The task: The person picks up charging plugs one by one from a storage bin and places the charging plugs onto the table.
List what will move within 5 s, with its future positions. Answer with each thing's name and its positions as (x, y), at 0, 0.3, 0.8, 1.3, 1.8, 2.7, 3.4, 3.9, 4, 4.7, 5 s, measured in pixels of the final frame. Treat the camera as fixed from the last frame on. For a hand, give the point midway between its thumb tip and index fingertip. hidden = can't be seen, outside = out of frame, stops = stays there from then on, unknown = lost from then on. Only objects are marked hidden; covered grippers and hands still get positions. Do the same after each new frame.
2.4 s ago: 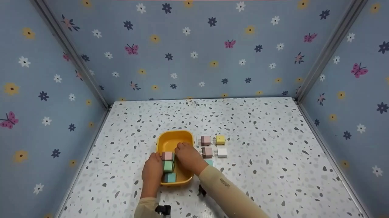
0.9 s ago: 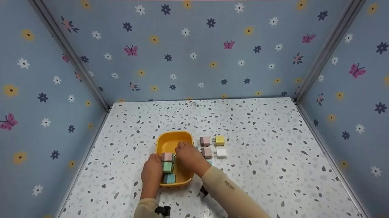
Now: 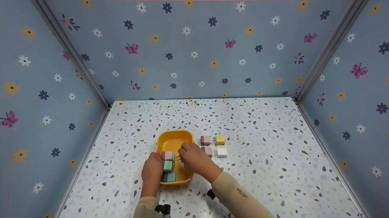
green charging plug: (181, 158) (185, 159) (192, 159) (198, 160) (205, 160) (214, 161) (220, 163) stops
right hand: (179, 154) (182, 154) (188, 153) (196, 156) (200, 154) (211, 157) (215, 159) stops

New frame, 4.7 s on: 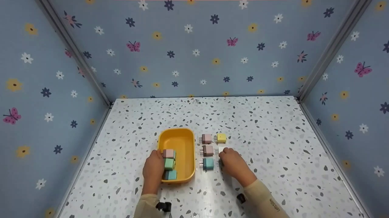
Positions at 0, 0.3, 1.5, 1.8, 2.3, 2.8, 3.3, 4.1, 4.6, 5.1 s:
right hand: (218, 157) (217, 157) (207, 155) (204, 154) (195, 154) (185, 157) (177, 160) (172, 159) (169, 160) (169, 163)

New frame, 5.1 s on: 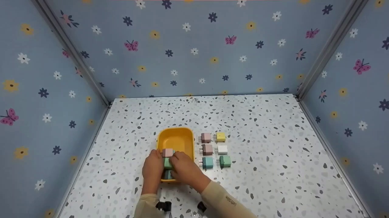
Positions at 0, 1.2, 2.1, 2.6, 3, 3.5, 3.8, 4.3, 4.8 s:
green charging plug: (167, 163) (166, 163) (167, 162) (171, 162) (175, 162) (178, 160) (180, 159) (186, 157) (194, 151)
right hand: (168, 162) (162, 158) (165, 158) (170, 156) (172, 157) (173, 157) (178, 154) (183, 153) (191, 147)

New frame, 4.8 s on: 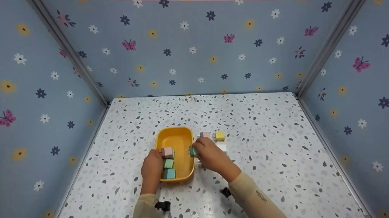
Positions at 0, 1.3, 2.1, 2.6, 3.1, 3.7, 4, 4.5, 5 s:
green charging plug: (193, 151) (216, 146) (227, 145) (234, 146) (236, 147) stops
right hand: (189, 146) (214, 142) (224, 141) (231, 142) (233, 143) (233, 143) (233, 143) (234, 144) (229, 142)

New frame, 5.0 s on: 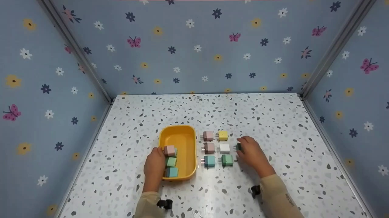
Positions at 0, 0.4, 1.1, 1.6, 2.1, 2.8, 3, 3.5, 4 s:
right hand: (233, 142) (226, 141) (207, 141) (197, 144) (184, 148) (173, 149) (170, 149) (167, 146) (164, 146)

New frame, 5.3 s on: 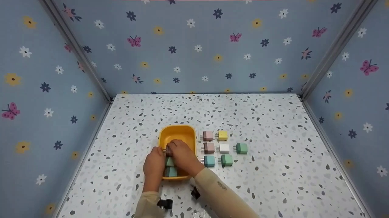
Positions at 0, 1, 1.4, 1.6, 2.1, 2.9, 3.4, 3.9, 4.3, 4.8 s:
pink charging plug: (169, 150) (177, 149) (180, 149) (183, 149) (188, 146) (199, 144) (208, 142) (216, 140) (223, 139) (229, 138)
right hand: (165, 144) (171, 143) (177, 143) (178, 143) (185, 142) (196, 140) (205, 139) (213, 134) (218, 133) (225, 133)

